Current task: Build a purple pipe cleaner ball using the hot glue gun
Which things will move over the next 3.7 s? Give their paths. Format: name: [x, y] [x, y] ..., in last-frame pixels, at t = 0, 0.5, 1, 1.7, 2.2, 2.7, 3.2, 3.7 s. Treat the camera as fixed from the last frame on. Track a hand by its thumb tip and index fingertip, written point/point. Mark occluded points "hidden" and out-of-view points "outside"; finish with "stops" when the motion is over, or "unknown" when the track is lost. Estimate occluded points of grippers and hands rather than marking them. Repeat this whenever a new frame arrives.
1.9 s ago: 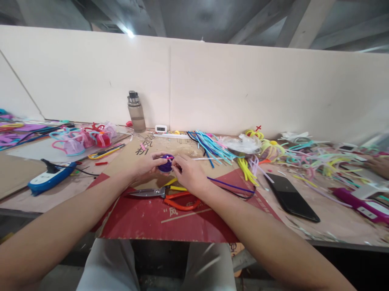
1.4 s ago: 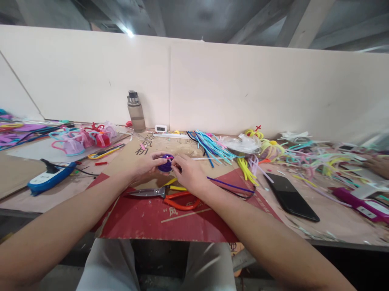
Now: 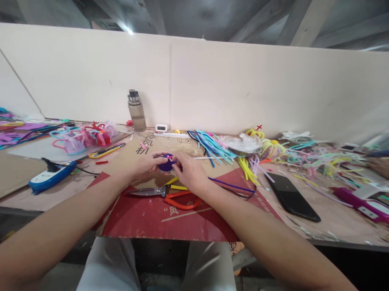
left hand: [170, 160]/[175, 156] [168, 160]/[175, 155] [170, 161]/[175, 156] [169, 161]/[173, 157] [167, 160]/[170, 156] [168, 160]/[168, 155] [169, 159]/[171, 154] [164, 154]/[165, 149]
right hand: [175, 165]/[172, 163] [175, 165]/[172, 166] [174, 165]/[173, 166] [173, 164]/[174, 167] [173, 164]/[171, 162] [173, 165]/[170, 159] [174, 164]/[171, 158] [173, 164]/[173, 155]

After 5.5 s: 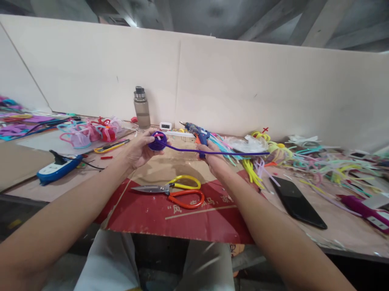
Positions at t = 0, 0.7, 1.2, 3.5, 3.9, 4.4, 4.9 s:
purple pipe cleaner ball: [158, 141] [157, 144] [158, 144] [158, 146] [164, 149] [165, 150] [167, 155]
blue hot glue gun: [199, 135] [192, 138] [191, 139] hidden [194, 153] [199, 153] hidden
left hand: [156, 138]/[160, 134] [156, 140]/[160, 137] [157, 141]/[159, 138] [160, 143]/[161, 139] [165, 146]/[168, 143] [166, 147]/[167, 143] [169, 152]/[170, 147]
right hand: [197, 145]/[198, 146] [191, 150]/[194, 144] [190, 151]/[192, 145] unknown

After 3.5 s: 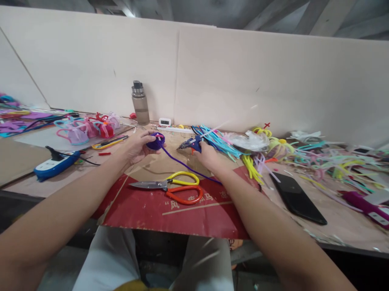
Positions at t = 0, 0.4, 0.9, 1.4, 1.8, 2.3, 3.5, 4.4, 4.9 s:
purple pipe cleaner ball: [156, 141] [162, 145] [162, 145] [165, 151] [165, 152] [165, 153] [164, 160] [168, 157] [167, 157]
left hand: [157, 139]/[159, 135] [162, 142]/[165, 139] [163, 143]/[164, 138] [166, 148]/[167, 143] [166, 150]/[169, 146] [166, 150]/[170, 148] [167, 155]/[173, 154] [168, 151]/[174, 151] [168, 151]/[174, 152]

